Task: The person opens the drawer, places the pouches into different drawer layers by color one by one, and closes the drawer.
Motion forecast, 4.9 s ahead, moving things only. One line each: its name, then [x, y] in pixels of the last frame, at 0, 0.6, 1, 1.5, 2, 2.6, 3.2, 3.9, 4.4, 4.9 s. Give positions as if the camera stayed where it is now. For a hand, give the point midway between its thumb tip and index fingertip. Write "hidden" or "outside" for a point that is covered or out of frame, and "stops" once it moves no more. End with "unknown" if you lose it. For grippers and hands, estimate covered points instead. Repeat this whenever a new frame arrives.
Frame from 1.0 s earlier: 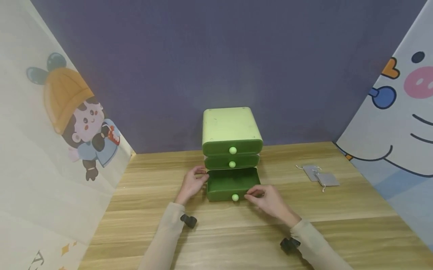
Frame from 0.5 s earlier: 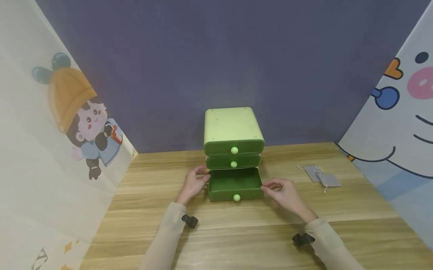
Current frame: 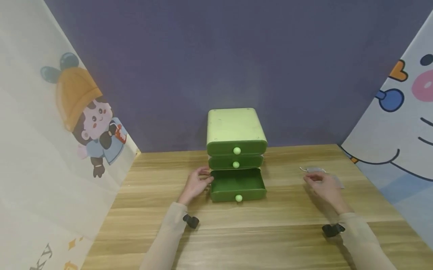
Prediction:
gray drawstring pouch: [337, 181] [327, 180] [327, 180] [327, 178] [320, 174] [299, 171] [273, 172] [257, 173] [251, 174] [249, 176]
right hand: [308, 179] [333, 180] [330, 184] [335, 182] [329, 177] [307, 175] [283, 176] [268, 177] [261, 177] [257, 178]

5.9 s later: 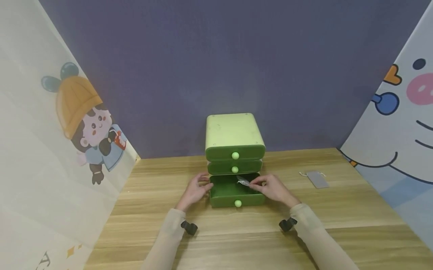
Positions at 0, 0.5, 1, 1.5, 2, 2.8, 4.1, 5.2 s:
gray drawstring pouch: [317, 179] [317, 179] [317, 179] [317, 179] [316, 179] [315, 178] [305, 178] [274, 179]
right hand: [252, 188] [252, 188] [257, 185] [278, 178] [302, 176] [324, 184] [316, 182] [285, 185]

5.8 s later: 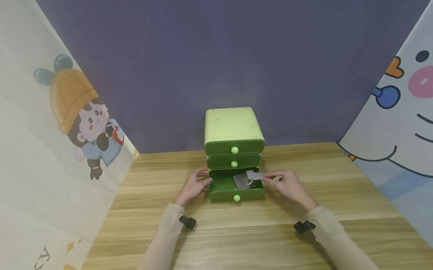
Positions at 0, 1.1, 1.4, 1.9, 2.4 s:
gray drawstring pouch: [256, 175] [245, 180] stops
right hand: [265, 181] [256, 176] [247, 193] [237, 197] [237, 188]

